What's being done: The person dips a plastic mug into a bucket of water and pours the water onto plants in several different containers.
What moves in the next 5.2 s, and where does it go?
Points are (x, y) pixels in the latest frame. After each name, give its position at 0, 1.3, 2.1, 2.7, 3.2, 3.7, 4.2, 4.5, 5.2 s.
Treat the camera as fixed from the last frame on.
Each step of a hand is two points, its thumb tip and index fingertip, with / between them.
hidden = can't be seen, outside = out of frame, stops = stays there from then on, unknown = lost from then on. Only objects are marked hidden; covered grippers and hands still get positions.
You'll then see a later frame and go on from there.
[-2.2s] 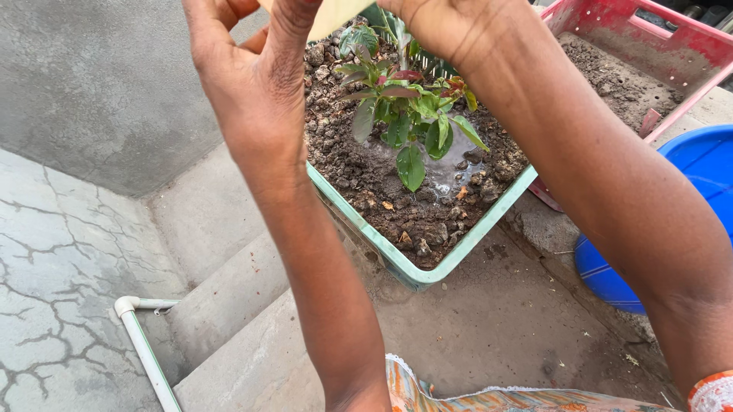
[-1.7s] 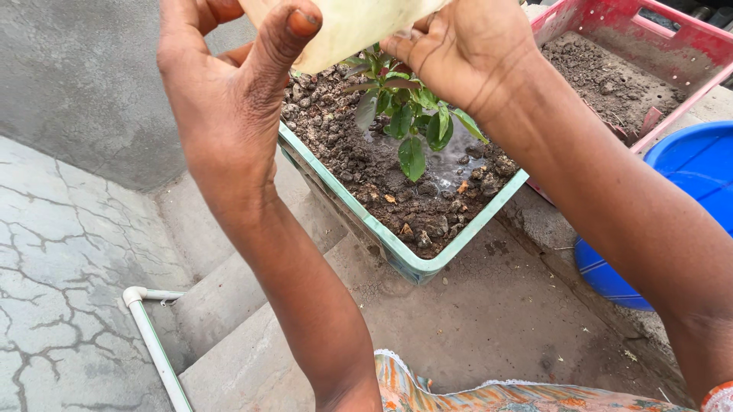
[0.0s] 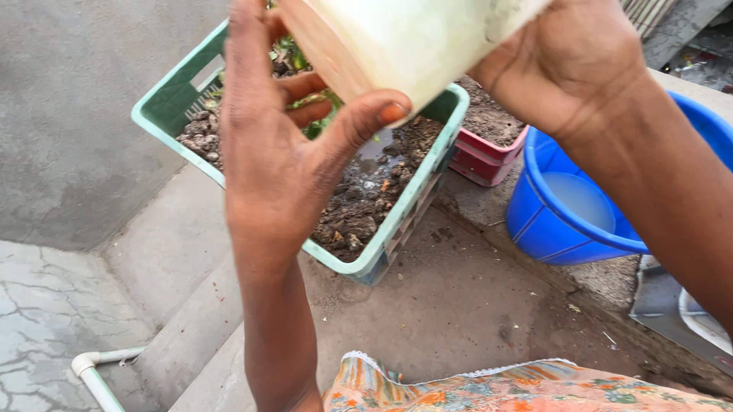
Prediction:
white plastic mug: (401, 48) (629, 156) (570, 218) (570, 234) (566, 231) (563, 232) (564, 231) (564, 230) (554, 218)
left hand: (395, 118)/outside (605, 167)/(581, 114) (543, 191)/(543, 187) (539, 218)/(537, 216) (543, 223)/(539, 216) (550, 230)/(543, 217) (554, 230)/(546, 216) (553, 226)/(545, 213) (541, 204)/(541, 193)
right hand: outside (642, 145)/(627, 141) (569, 207)/(557, 196) (563, 218)/(548, 204) (561, 213)/(552, 204) (556, 211)/(553, 206) (554, 213)/(552, 208) (557, 214)/(555, 204) (561, 211)/(547, 201)

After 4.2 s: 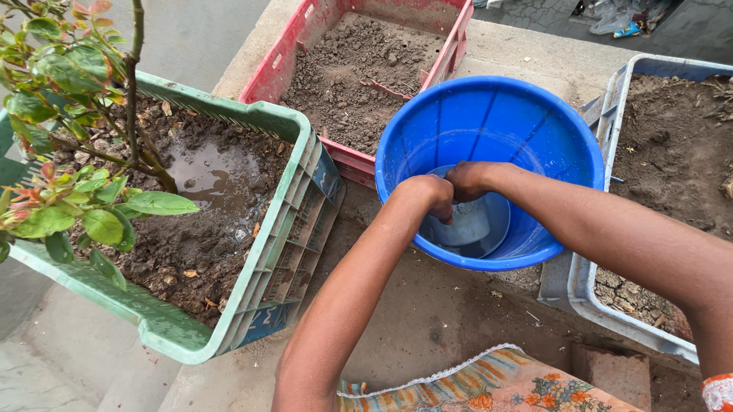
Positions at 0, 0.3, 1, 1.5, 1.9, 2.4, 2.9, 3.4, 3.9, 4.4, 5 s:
white plastic mug: (462, 220) (464, 217) (451, 208) (464, 223) (464, 225) (465, 228) (463, 216) (461, 179) (468, 122) (357, 146) outside
left hand: (447, 225)/(441, 209) (447, 219)/(441, 205) (431, 199)/(433, 186) (438, 226)/(430, 209) (437, 233)/(430, 218) (433, 233)/(428, 218) (430, 204)/(432, 192) (434, 187)/(413, 122) (430, 170)/(388, 114) (335, 193)/(311, 135) outside
right hand: (452, 202)/(451, 195) (456, 201)/(454, 190) (458, 198)/(445, 189) (458, 214)/(445, 197) (458, 215)/(451, 199) (460, 219)/(451, 203) (462, 207)/(445, 194) (484, 188)/(472, 176) (517, 164)/(512, 146) (416, 196)/(401, 163) (58, 217)/outside

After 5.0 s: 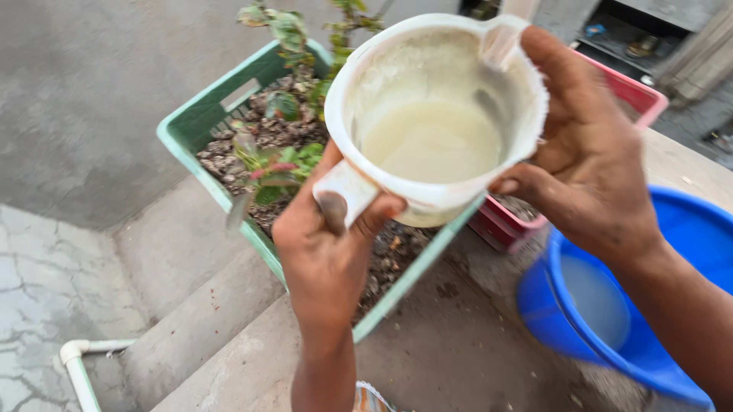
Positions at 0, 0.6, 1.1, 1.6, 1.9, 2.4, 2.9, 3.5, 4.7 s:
white plastic mug: (433, 124) (363, 37) outside hidden hidden hidden hidden hidden hidden
left hand: (402, 202)/(351, 135) (294, 105)/(294, 86) unknown
right hand: (488, 190)/(532, 32) (431, 53)/outside unknown

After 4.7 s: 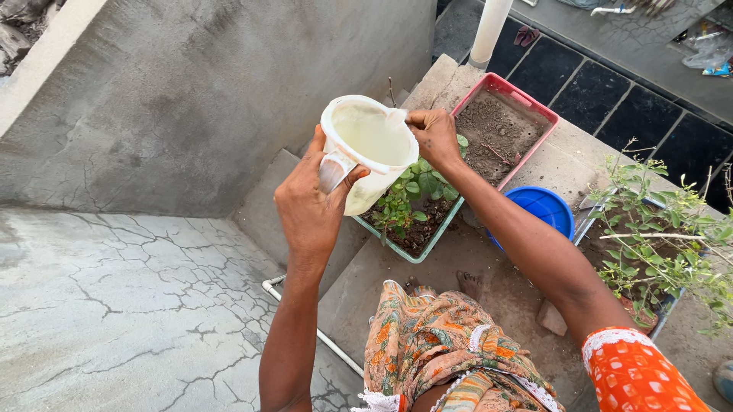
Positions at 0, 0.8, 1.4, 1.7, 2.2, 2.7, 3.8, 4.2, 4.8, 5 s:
white plastic mug: (366, 151) (376, 149) (382, 149) (383, 152) (373, 149) (375, 153) (387, 153) stops
left hand: (372, 172)/(323, 131) (382, 170)/(334, 129) (387, 174)/(335, 123) (388, 173)/(336, 123) (379, 169)/(336, 135) (381, 173)/(334, 131) (394, 173)/(346, 125) (396, 174)/(347, 123) (394, 174)/(350, 135) (394, 173)/(346, 124)

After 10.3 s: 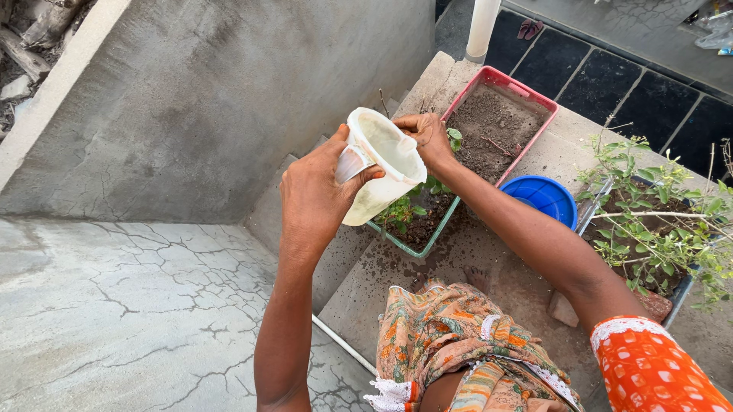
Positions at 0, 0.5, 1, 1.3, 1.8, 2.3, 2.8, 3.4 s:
left hand: (388, 178)/(344, 130) (386, 181)/(343, 132) (387, 180)/(342, 130) (385, 178)/(341, 128) (386, 177)/(345, 130) (388, 176)/(353, 134) (389, 177)/(359, 136) (389, 181)/(365, 141)

